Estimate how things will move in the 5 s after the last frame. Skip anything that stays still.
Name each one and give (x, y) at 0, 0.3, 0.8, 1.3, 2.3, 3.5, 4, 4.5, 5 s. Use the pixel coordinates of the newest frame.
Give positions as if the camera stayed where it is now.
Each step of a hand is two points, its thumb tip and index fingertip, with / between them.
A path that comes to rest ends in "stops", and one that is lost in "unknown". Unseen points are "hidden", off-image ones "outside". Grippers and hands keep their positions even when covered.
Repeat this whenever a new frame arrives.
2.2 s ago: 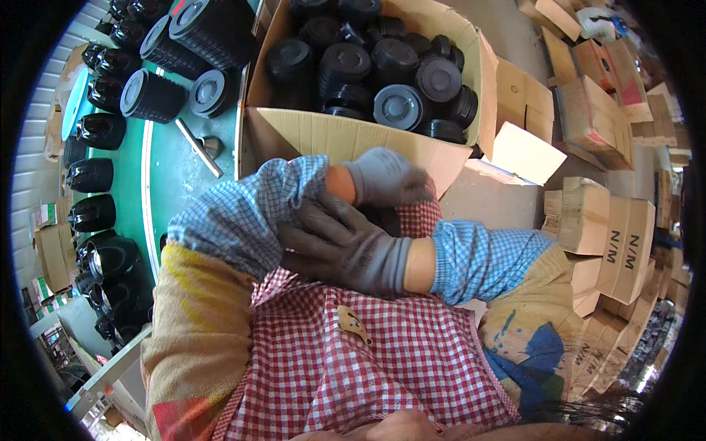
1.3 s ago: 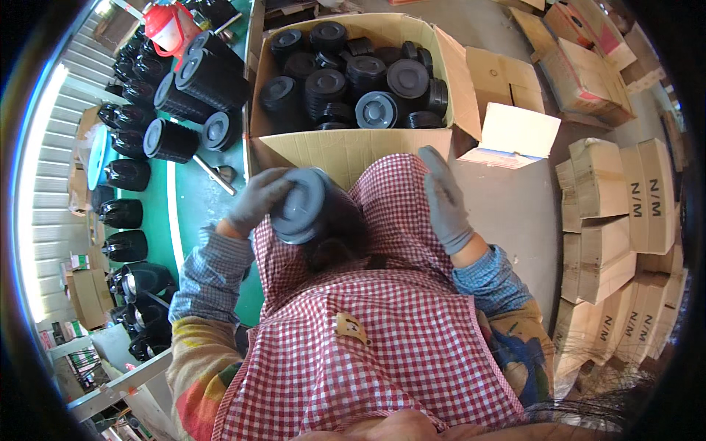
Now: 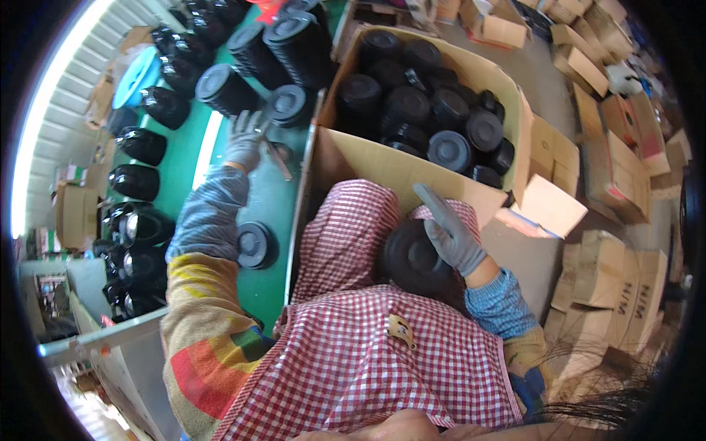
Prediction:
metal T-handle socket wrench: (275, 155) (311, 147) (432, 240) (435, 246) (427, 243) (415, 211) (416, 212) (430, 206) (420, 230)
left hand: (265, 144)/(272, 123) (288, 152)/(284, 145) (410, 254)/(404, 237) (417, 277)/(413, 257) (421, 273)/(413, 261) (452, 285)/(462, 264) (466, 282)/(463, 270) (412, 252)/(404, 250) (405, 252)/(406, 225)
right hand: (424, 224)/(422, 187) (429, 200)/(435, 150) (448, 246)/(434, 217) (448, 238)/(428, 225) (441, 234)/(417, 221) (485, 193)/(414, 185) (402, 179)/(395, 197) (434, 235)/(439, 202) (423, 241)/(439, 213)

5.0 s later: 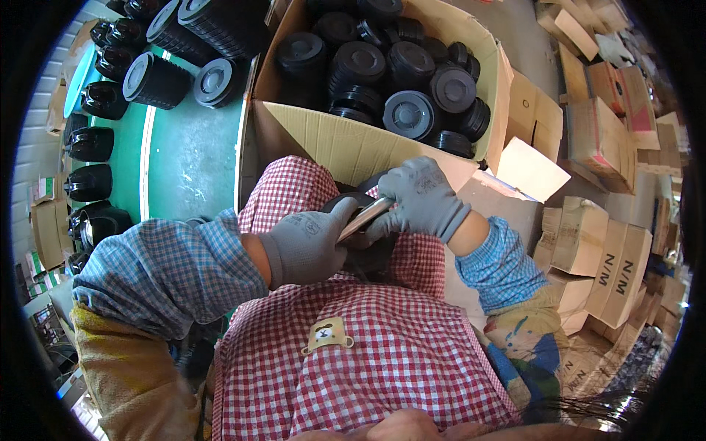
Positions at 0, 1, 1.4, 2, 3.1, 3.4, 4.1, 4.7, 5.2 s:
metal T-handle socket wrench: (363, 220) (458, 149) (277, 124) (213, 159) (341, 130) (426, 148) (433, 199) (377, 202) (374, 216)
glossy black thermos jug: (366, 240) (334, 209) (142, 159) (116, 115) (114, 90) stops
glossy black thermos jug: (89, 143) (89, 143) (89, 143) (89, 143) (97, 150) (136, 169) (362, 246) stops
left hand: (343, 251)/(346, 215) (298, 249)/(317, 240) (146, 198)/(146, 195) (135, 119)/(131, 123) (92, 153)/(91, 145) (114, 178)/(120, 152) (315, 292)/(325, 278) (349, 182)/(359, 171) (351, 194)/(362, 184)
right hand: (367, 235)/(389, 196) (462, 172)/(455, 175) (311, 136)/(313, 127) (272, 147)/(268, 130) (313, 186)/(315, 142) (394, 172)/(387, 155) (420, 227)/(414, 198) (394, 221)/(392, 198) (375, 259)/(387, 194)

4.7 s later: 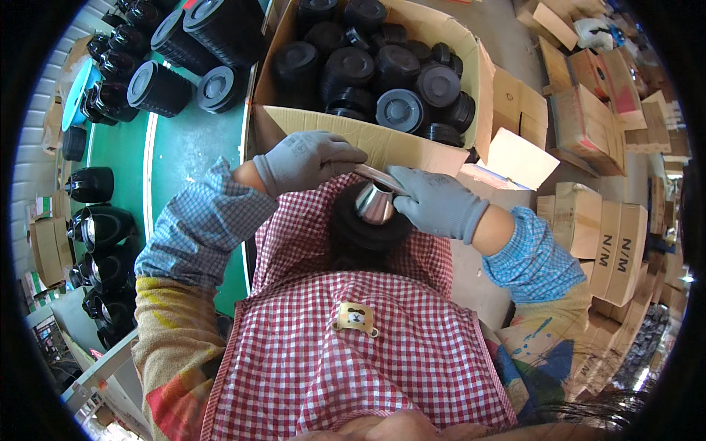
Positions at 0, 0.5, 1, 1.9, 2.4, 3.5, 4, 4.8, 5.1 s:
metal T-handle socket wrench: (378, 187) (376, 199) (369, 208) (381, 208) (363, 198) (377, 166) (433, 220) (462, 199) (461, 196)
glossy black thermos jug: (368, 226) (368, 226) (368, 226) (368, 226) (368, 226) (368, 226) (343, 213) (100, 134) (103, 128)
left hand: (352, 168)/(359, 158) (354, 178)/(363, 170) (410, 157)/(413, 147) (347, 251)/(366, 241) (332, 197)/(339, 190) (393, 132)/(397, 126) (314, 248)/(324, 244) (111, 133)/(112, 140) (112, 142)/(107, 141)
right hand: (396, 202)/(392, 182) (382, 236)/(387, 178) (359, 261)/(319, 183) (385, 210)/(403, 194) (385, 205)/(395, 190) (345, 245)/(342, 232) (433, 226)/(424, 228) (442, 216)/(453, 182) (444, 208)/(457, 176)

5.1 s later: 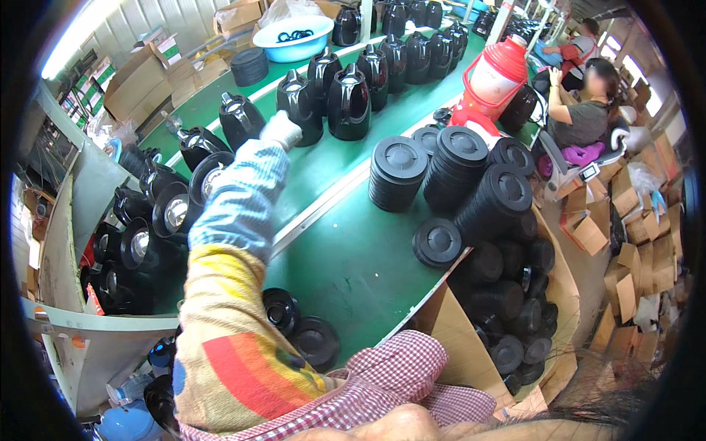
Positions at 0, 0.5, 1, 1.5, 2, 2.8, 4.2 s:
metal T-handle socket wrench: (505, 434) (508, 432) (525, 423) (490, 436) (483, 423) (463, 423) (465, 426)
glossy black thermos jug: (243, 121) (251, 136) (466, 273) (439, 415) stops
left hand: (290, 128)/(285, 119) (224, 115)/(226, 101) (390, 264)/(405, 230) (390, 426)/(410, 418) (483, 417)/(497, 403) (479, 393)/(473, 387) outside/(470, 413)
right hand: (488, 434)/(511, 422) (502, 436)/(519, 428) (507, 432)/(524, 415) outside/(494, 423) (487, 425)/(492, 408) outside/(463, 419) (464, 408)/(464, 383)

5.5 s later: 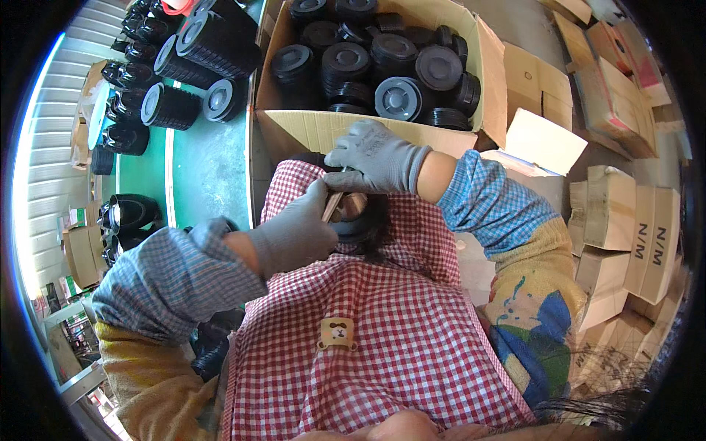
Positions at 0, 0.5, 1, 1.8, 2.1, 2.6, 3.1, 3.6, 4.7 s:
metal T-handle socket wrench: (339, 203) (352, 196) (341, 169) (342, 178) (354, 176) (413, 101) (455, 136) (444, 126) (422, 129)
glossy black thermos jug: (357, 220) (357, 220) (357, 220) (357, 220) (357, 220) (357, 220) (296, 177) (141, 131) (136, 116)
left hand: (337, 235)/(340, 191) (343, 213)/(344, 187) (359, 150)/(356, 151) (403, 259)/(396, 238) (351, 270)/(344, 253) (278, 203)/(282, 185) (271, 233)/(265, 209) (144, 138)/(152, 137) (107, 204)/(102, 205)
right hand: (328, 186)/(336, 163) (360, 189)/(359, 170) (338, 254)/(303, 194) (315, 151)/(307, 156) (350, 150)/(366, 164) (420, 115)/(426, 119) (463, 150)/(448, 143) (447, 145)/(444, 148) (328, 182)/(333, 180)

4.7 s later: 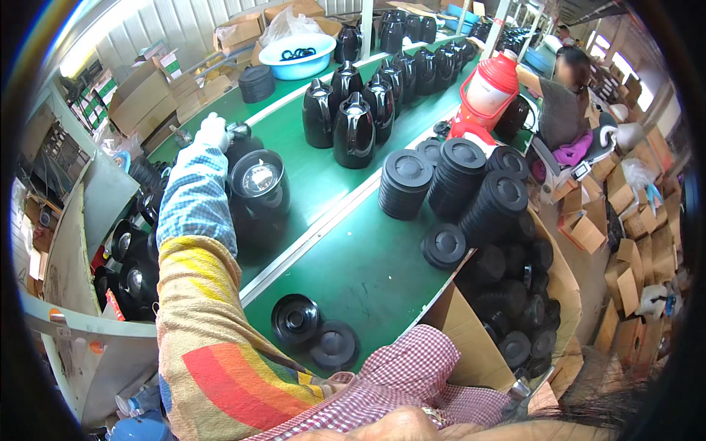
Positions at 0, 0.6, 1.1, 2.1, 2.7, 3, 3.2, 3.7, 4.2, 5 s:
metal T-handle socket wrench: (527, 388) (586, 374) (521, 396) (493, 395) (503, 382) (512, 400) (506, 395) (501, 399) (487, 396) (487, 390)
glossy black thermos jug: (243, 148) (511, 364) (457, 417) (489, 412) stops
left hand: (227, 133)/(220, 125) (463, 348)/(473, 328) (419, 434)/(422, 418) (486, 379)/(493, 372) (503, 371)/(496, 367) (493, 430)/(510, 420) outside/(501, 437) (505, 408)/(510, 403) (489, 404)/(489, 389) (486, 366)/(472, 366)
right hand: (446, 370)/(439, 365) (579, 388)/(574, 360) (521, 405)/(508, 394) (496, 407)/(496, 408) (497, 414)/(502, 366) (543, 383)/(519, 351) (533, 381)/(506, 356) (488, 405)/(495, 393) (484, 406)/(491, 388) (507, 427)/(502, 386)

